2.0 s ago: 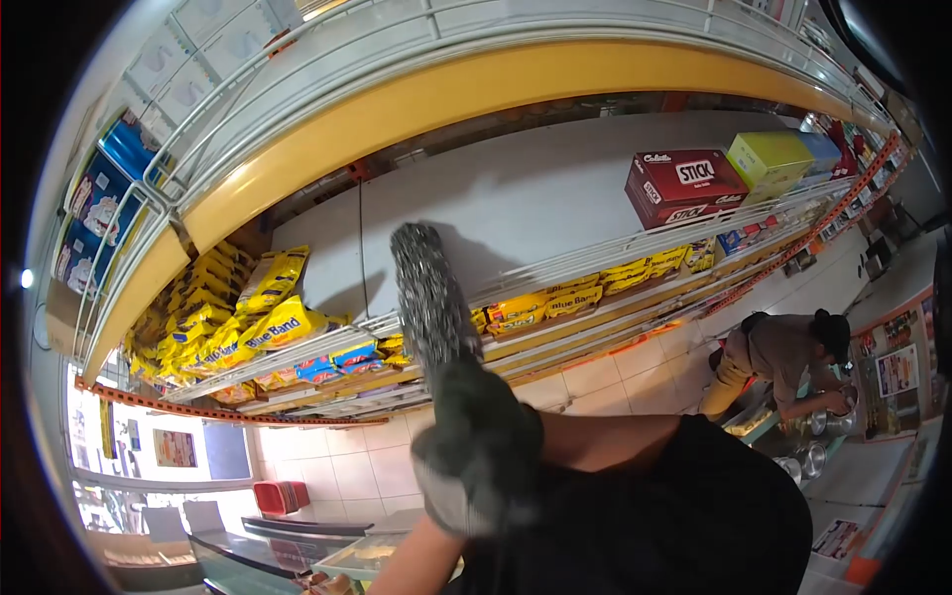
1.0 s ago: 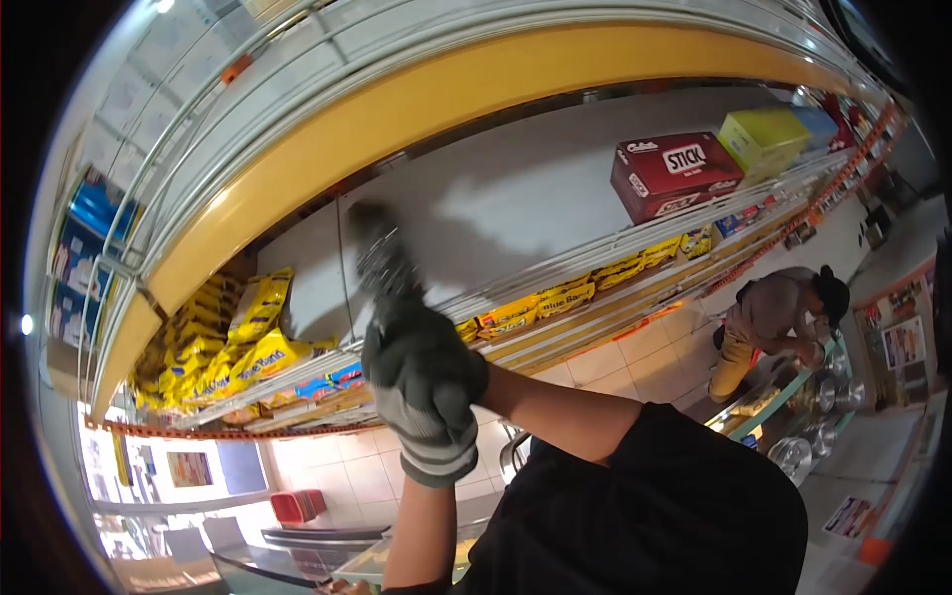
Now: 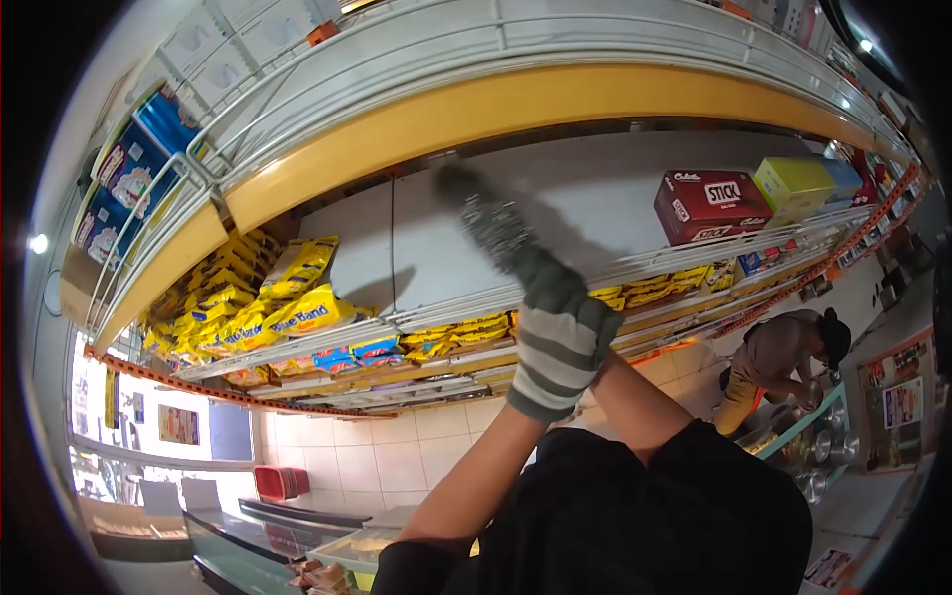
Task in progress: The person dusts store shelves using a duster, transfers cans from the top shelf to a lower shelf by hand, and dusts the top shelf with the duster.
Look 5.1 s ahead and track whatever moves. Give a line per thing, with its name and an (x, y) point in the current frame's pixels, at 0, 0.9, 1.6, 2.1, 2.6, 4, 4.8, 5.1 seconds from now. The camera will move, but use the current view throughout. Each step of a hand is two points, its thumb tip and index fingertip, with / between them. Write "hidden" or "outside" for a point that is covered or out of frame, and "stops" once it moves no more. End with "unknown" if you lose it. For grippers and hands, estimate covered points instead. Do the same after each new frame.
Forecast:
gray fluffy duster: (492, 222) (512, 228) (856, 227) hidden hidden outside outside outside
left hand: (604, 319)/(595, 310) (627, 397)/(621, 371) (418, 388)/(132, 216) unknown
right hand: (524, 337)/(523, 327) (549, 286)/(547, 312) unknown

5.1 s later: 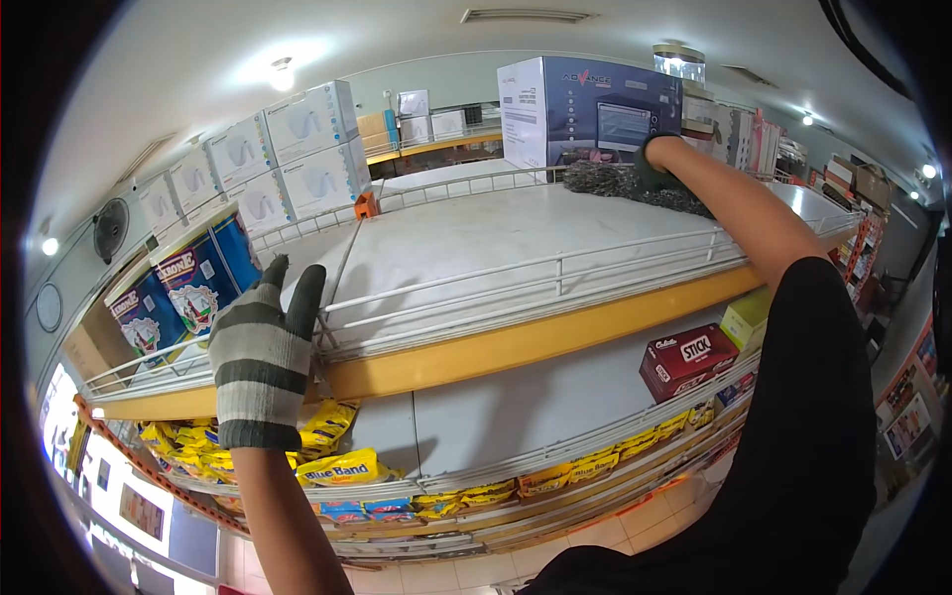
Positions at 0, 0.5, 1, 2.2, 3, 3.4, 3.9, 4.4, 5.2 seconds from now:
gray fluffy duster: (643, 184) (529, 252) (701, 217) (473, 210) (679, 208) stops
blue Royal Krone can with pale lid: (207, 271) (207, 271) (207, 271) (207, 271) (218, 274) (220, 271) (258, 258) (263, 252) (235, 208)
left hand: (311, 277)/(278, 265) (281, 298)/(284, 267) (299, 301)/(297, 267) (285, 312)/(288, 307) (215, 260)/(179, 245) (210, 260)/(172, 250) (172, 216)/(187, 232) (190, 192)/(222, 229) (141, 191)/(184, 197)
right hand: (644, 183)/(651, 178) (550, 243)/(529, 241) (720, 210)/(715, 194) (506, 206)/(505, 195) (458, 191)/(437, 104) (292, 259)/(302, 170) (269, 252)/(293, 181) (251, 258)/(295, 172) (245, 236)/(257, 127)

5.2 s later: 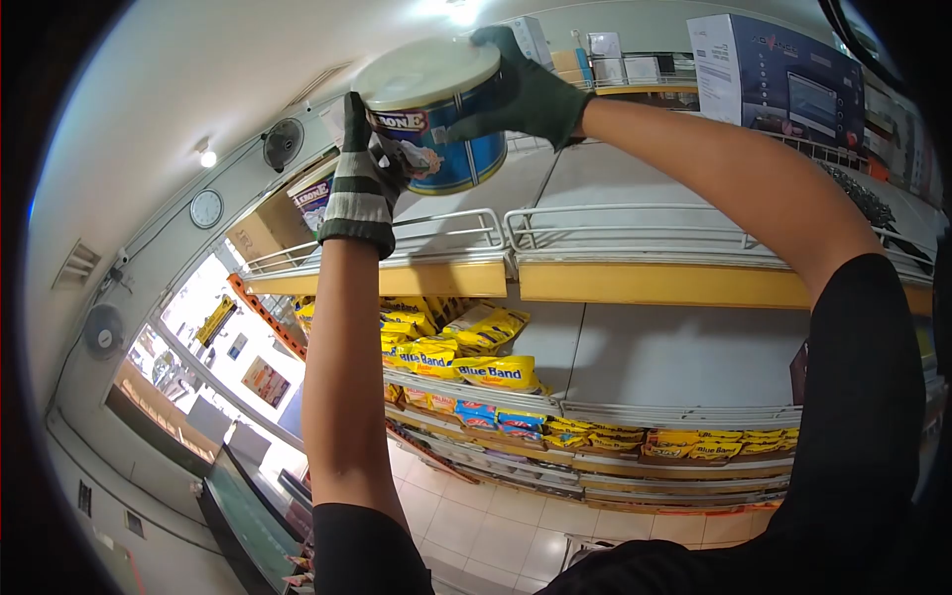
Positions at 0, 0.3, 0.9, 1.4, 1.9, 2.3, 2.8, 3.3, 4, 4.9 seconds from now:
blue Royal Krone can with pale lid: (439, 119) (377, 97) (306, 239) (466, 487) (521, 535) (524, 544) (525, 555) (526, 566) (624, 411) (629, 339)
left hand: (341, 98)/(385, 107) (288, 108)/(332, 94) (257, 325)/(282, 283) unknown
right hand: (457, 140)/(464, 50) (421, 117)/outside (387, 293)/(322, 58) (558, 537)/(515, 472) (588, 571)/(568, 493) (589, 579)/(567, 493) (591, 575)/(552, 481) (590, 565)/(537, 505) (681, 387)/(646, 378) (661, 283)/(640, 284)

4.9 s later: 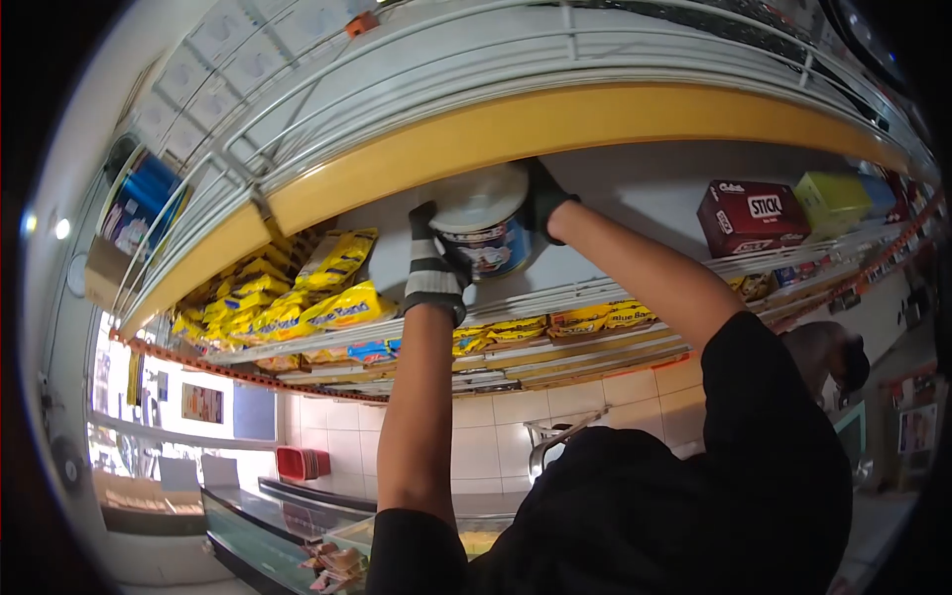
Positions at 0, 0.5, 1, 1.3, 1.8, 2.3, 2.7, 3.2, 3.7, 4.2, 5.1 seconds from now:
blue Royal Krone can with pale lid: (482, 223) (483, 220) (484, 221) (494, 222) (500, 220) (462, 205) (450, 201) (455, 199) (471, 242) stops
left hand: (425, 200)/(455, 194) (432, 197)/(457, 193) (432, 198)/(444, 217) (452, 200)/(455, 213) (447, 225)/(459, 219) (494, 260)/(471, 256) (493, 263)/(479, 261) (493, 264)/(469, 260) (513, 384)/(485, 362) (487, 416)/(462, 402) (133, 213)/(126, 201)
right hand: (502, 148)/(480, 156) (508, 140)/(487, 158) (513, 141)/(499, 161) (514, 146)/(503, 161) (499, 239)/(515, 166) (459, 211)/(466, 167) (447, 216)/(456, 161) (402, 192)/(398, 142) (422, 254)/(410, 202) (443, 234)/(429, 171) (519, 308)/(430, 220)

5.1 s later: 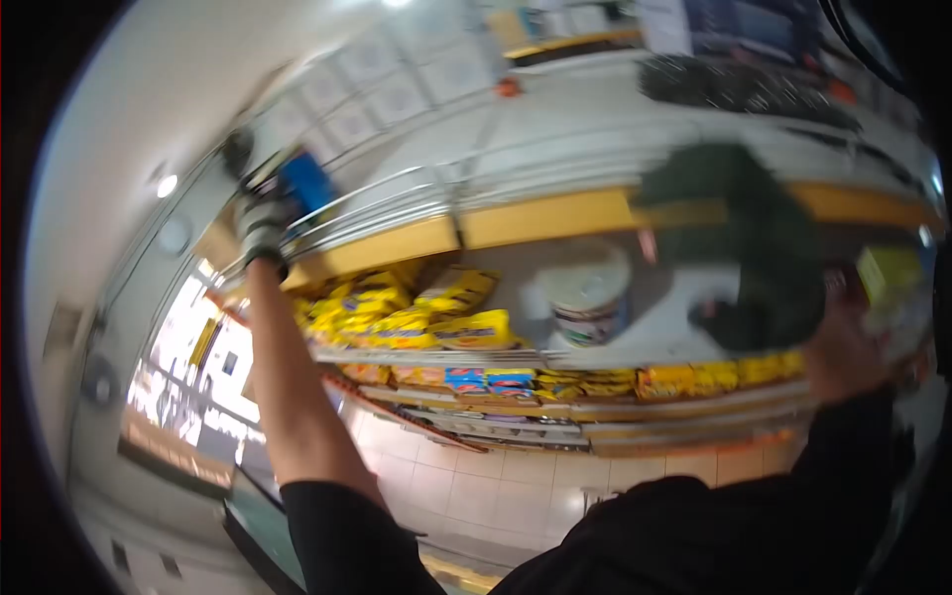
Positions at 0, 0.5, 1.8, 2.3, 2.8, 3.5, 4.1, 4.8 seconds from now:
blue Royal Krone can with pale lid: (297, 186) (305, 176) (415, 123) (407, 96) (293, 89) (279, 309) (607, 397) (728, 290)
left hand: (282, 192)/(275, 180) (329, 182)/(322, 170) (337, 92)/(389, 115) (316, 60)/(362, 67) (163, 112)/(234, 93) (199, 415)/(231, 342) (577, 482)/(578, 427) (710, 330)/(672, 255)
right hand: (681, 288)/(661, 237) (607, 192)/(627, 108) (407, 139)/(441, 83) (404, 120)/(419, 65) (318, 145)/(286, 29) (362, 434)/(250, 187) (672, 311)/(617, 321) (745, 290)/(739, 253)

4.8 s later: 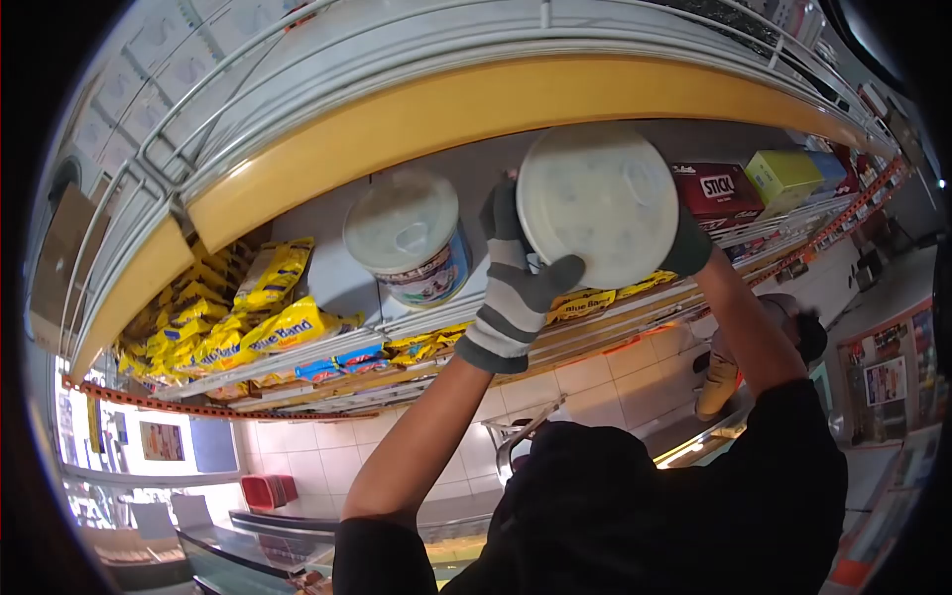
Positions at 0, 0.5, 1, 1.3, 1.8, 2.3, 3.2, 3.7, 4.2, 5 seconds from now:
blue Royal Krone can with pale lid: (595, 208) (556, 193) (546, 203) (545, 202) (571, 202) stops
left hand: (584, 269)/(513, 178) (536, 201)/(502, 158) (531, 200)/(508, 182) (528, 204)/(493, 186) (537, 225)/(519, 174) (301, 422)/(289, 271) (448, 271)/(385, 213) (466, 245)/(421, 191) (452, 255)/(406, 186) (454, 250)/(423, 186)
right hand: (623, 209)/(604, 162) (589, 247)/(570, 172) (582, 246)/(574, 156) (590, 244)/(592, 139) (599, 229)/(593, 164) (484, 457)/(466, 428) (552, 201)/(574, 157) (547, 211)/(559, 153) (573, 213)/(574, 170) (560, 201)/(559, 171)

